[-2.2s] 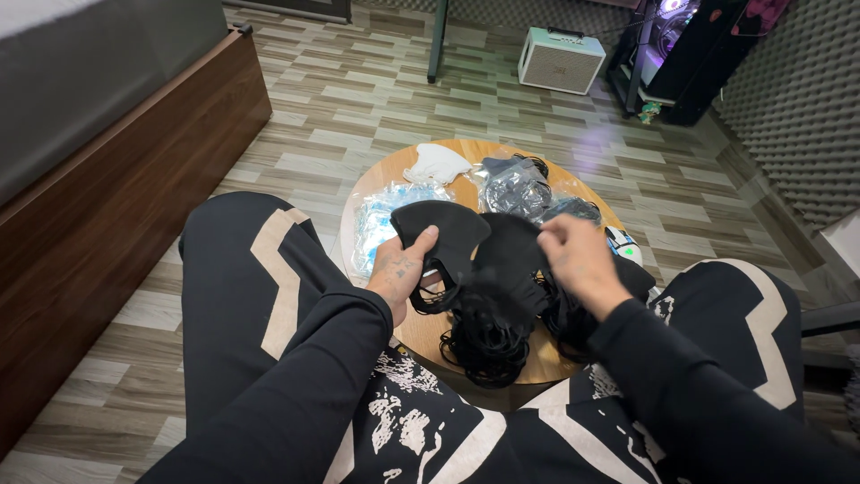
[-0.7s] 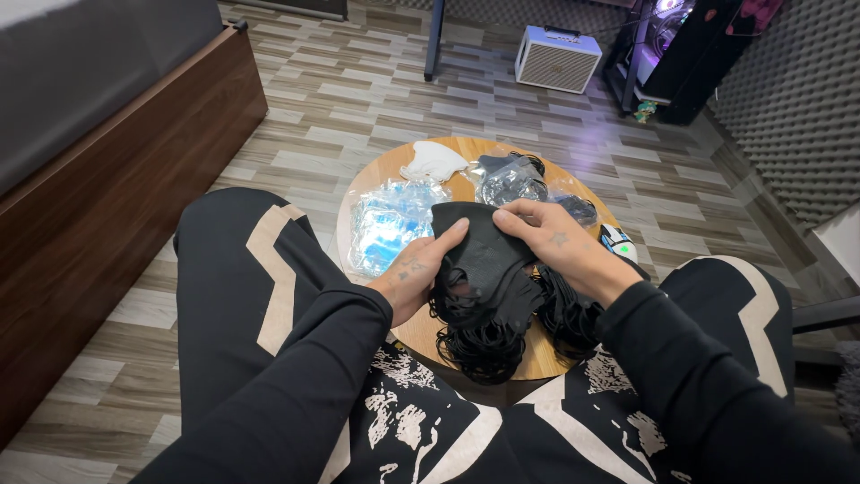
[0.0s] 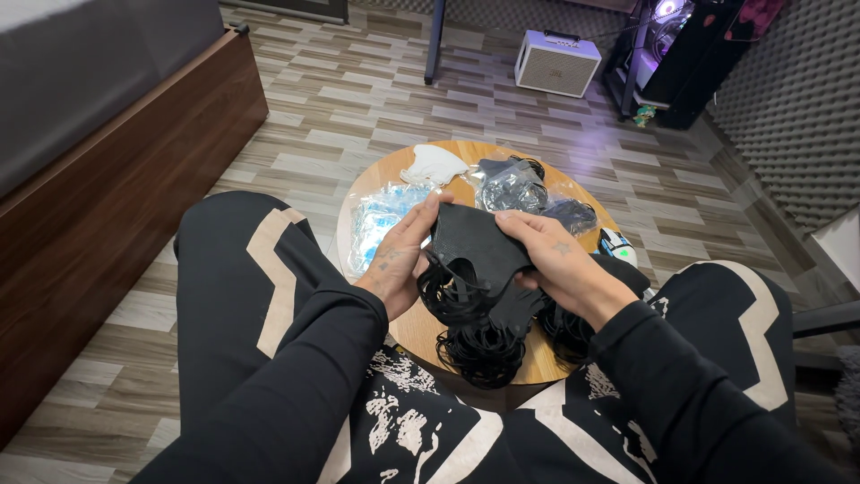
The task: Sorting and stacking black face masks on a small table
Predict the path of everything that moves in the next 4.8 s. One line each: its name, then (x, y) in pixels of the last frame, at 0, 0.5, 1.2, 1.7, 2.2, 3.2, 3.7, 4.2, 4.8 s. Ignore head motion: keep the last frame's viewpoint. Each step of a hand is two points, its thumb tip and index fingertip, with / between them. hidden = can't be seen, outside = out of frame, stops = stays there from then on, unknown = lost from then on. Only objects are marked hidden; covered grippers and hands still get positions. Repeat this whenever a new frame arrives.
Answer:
stack of black face masks: (474, 246) (476, 251) (442, 242) (443, 241) (439, 239) (463, 247) (476, 250) (479, 246) (479, 241)
black face mask: hidden hidden (486, 291) (492, 288) (505, 272) (477, 246) (479, 250) hidden hidden
left hand: (435, 196)/(453, 197) (479, 238)/(483, 252) (442, 232)/(431, 239) (437, 234)/(433, 242) (436, 228)/(429, 238) (474, 231)/(472, 256) (468, 224)/(475, 249) (444, 208)/(454, 203) (454, 213)/(463, 226)
right hand: (496, 217)/(480, 224) (493, 215)/(481, 211) (490, 301)/(503, 269) (503, 285)/(519, 269) (521, 257)/(525, 248) (496, 228)/(509, 228) (496, 222)/(493, 222) (504, 225)/(492, 227) (505, 216)/(495, 205)

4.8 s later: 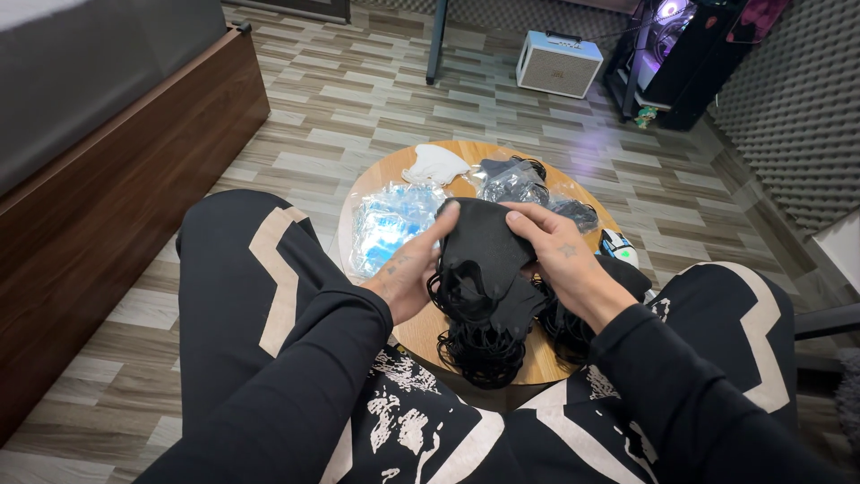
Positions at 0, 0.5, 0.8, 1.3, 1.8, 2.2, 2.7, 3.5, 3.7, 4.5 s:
stack of black face masks: (481, 241) (468, 249) (445, 238) (450, 243) (451, 239) (459, 235) (477, 243) (485, 252) (486, 249) (515, 239)
black face mask: hidden hidden (490, 297) (492, 291) (560, 241) (481, 261) (486, 249) hidden hidden hidden
left hand: (457, 212)/(465, 226) (469, 240)/(463, 250) (445, 230)/(433, 238) (448, 235)/(439, 243) (448, 232)/(442, 241) (476, 246)/(473, 254) (465, 185)/(472, 222) (452, 206)/(464, 206) (453, 203)/(466, 206) (501, 231)/(484, 232)
right hand: (507, 215)/(497, 205) (500, 212)/(489, 215) (496, 277)/(506, 261) (494, 296)/(509, 266) (583, 218)/(581, 210) (495, 238)/(498, 228) (506, 227)/(513, 221) (506, 232)/(490, 233) (503, 230)/(488, 231) (515, 227)/(517, 230)

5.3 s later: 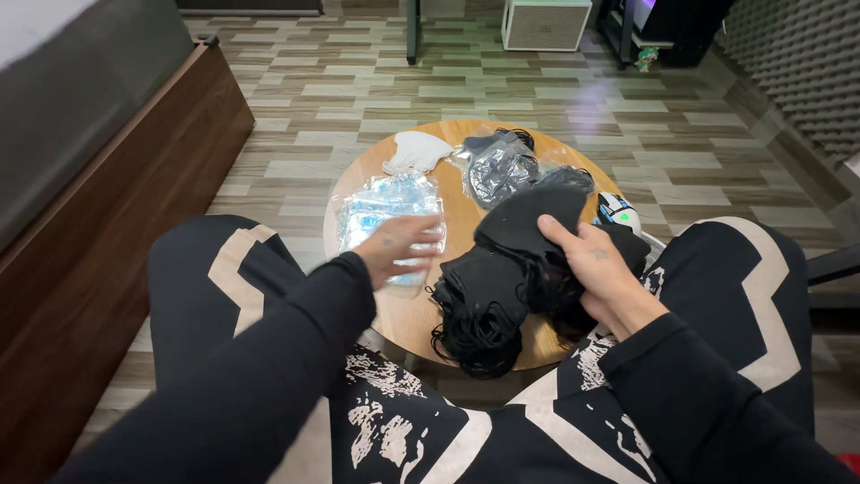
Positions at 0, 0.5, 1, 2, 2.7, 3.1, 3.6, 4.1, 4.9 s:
stack of black face masks: (529, 226) (540, 232) (531, 235) (469, 216) (460, 202) (517, 98) (545, 217) (517, 240) (561, 164)
clear plastic bag: hidden (394, 222) (389, 216) (396, 222) (397, 207) (425, 110) (475, 192) (462, 210) (472, 228)
left hand: (449, 214)/(430, 224) (378, 221)/(324, 228) (352, 242)/(333, 237) (385, 187)/(382, 190) (383, 218)/(383, 215) (394, 225)/(398, 224) (453, 125)/(466, 158) (470, 175)/(464, 172) (491, 202)/(491, 177)
right hand: (538, 217)/(542, 228) (551, 223)/(555, 231) (540, 222)/(547, 231) (484, 199)/(469, 222) (472, 185)/(465, 208) (537, 90)/(520, 105) (552, 203)/(553, 214) (524, 232)/(525, 237) (554, 152)/(554, 151)

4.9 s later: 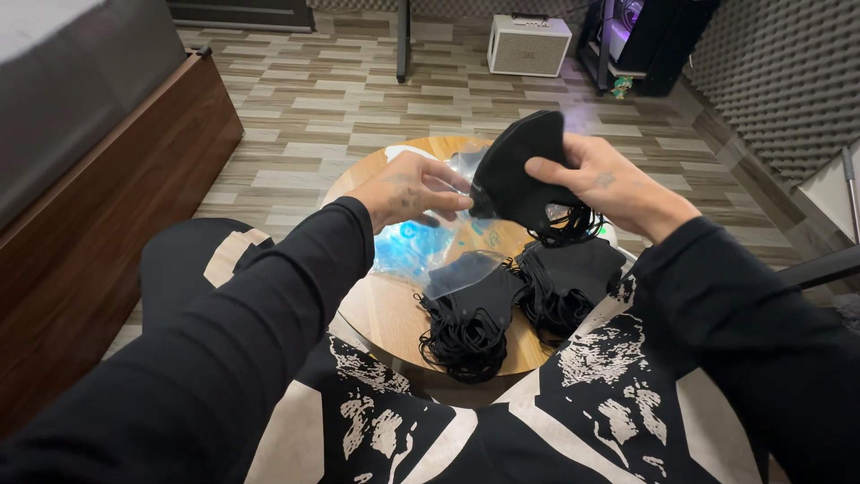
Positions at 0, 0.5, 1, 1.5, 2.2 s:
stack of black face masks: (524, 172) (490, 216) (487, 238) (490, 222) (464, 207)
clear plastic bag: (457, 235) (465, 229) (482, 230) (496, 222) (473, 200)
left hand: (470, 210)/(469, 190) (476, 212)/(473, 197) (482, 182)/(471, 141) (487, 228)/(474, 213) (464, 201)/(447, 205)
right hand: (516, 163)/(518, 162) (510, 214)/(509, 209) (522, 224)/(510, 226) (511, 221)/(507, 222) (576, 185)/(562, 200)

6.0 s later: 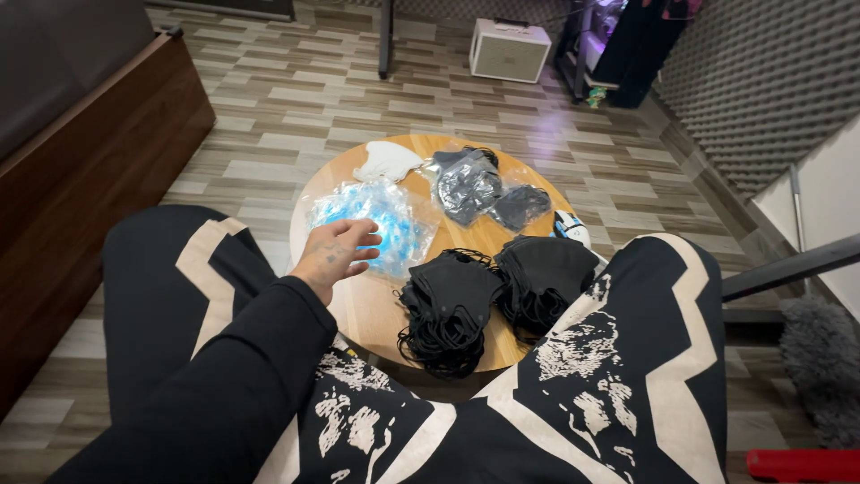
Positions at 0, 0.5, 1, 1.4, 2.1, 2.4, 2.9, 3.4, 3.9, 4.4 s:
black face mask: (454, 285) (454, 285) (454, 285) (454, 285) (459, 286) (465, 276) (405, 241) (384, 257) (389, 259) (391, 246)
black face mask: hidden hidden hidden hidden hidden hidden (454, 293) (454, 293) (450, 297) (471, 265)
left hand: (374, 224)/(377, 230) (401, 269)/(389, 273) (418, 272)/(408, 269) (413, 270)/(399, 263) (429, 285)/(419, 264) (441, 264)/(423, 243) (418, 235)/(405, 242) (382, 247)/(368, 259) (380, 250)/(370, 259) (384, 234)/(371, 244)

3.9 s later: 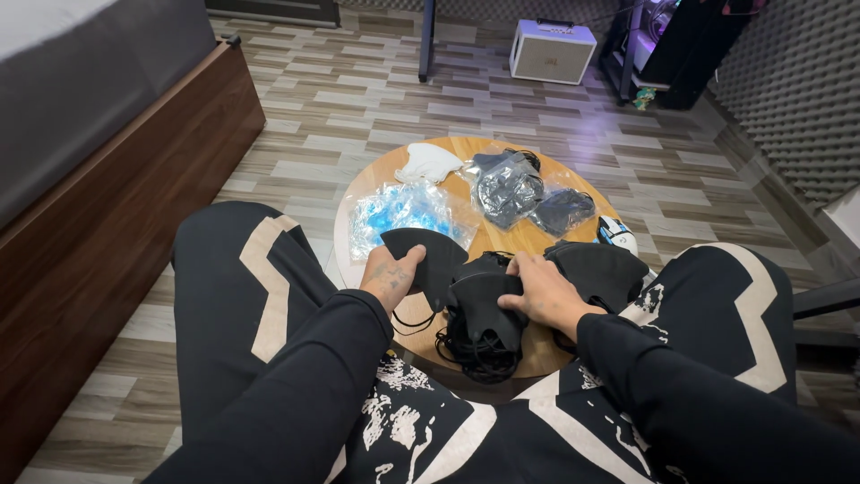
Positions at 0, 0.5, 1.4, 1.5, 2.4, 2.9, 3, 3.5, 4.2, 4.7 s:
black face mask: (427, 257) (431, 243) (464, 248) (464, 252) (474, 253) (437, 245) (427, 245) (434, 249) (426, 236) (440, 243)
black face mask: (486, 297) (510, 266) (474, 252) (474, 256) (475, 253) hidden hidden hidden hidden hidden
black face mask: hidden hidden hidden hidden hidden (484, 291) (484, 291) (487, 288) (545, 241) (474, 251)
left hand: (419, 247)/(408, 256) (425, 231)/(411, 241) (430, 199)/(446, 237) (436, 202)/(452, 239) (433, 210)/(441, 210) (429, 233)/(425, 246) (419, 233)/(416, 246) (425, 233)/(419, 248) (414, 224)/(411, 239) (462, 230)/(466, 254)
right hand: (500, 302)/(512, 277) (533, 245)/(534, 241) (491, 238)/(501, 235) (495, 240)/(505, 238) (498, 227)/(484, 228) (495, 241)/(494, 240) (490, 263)/(495, 246) (487, 286)/(501, 267) (542, 211)/(536, 209) (470, 229)/(476, 220)

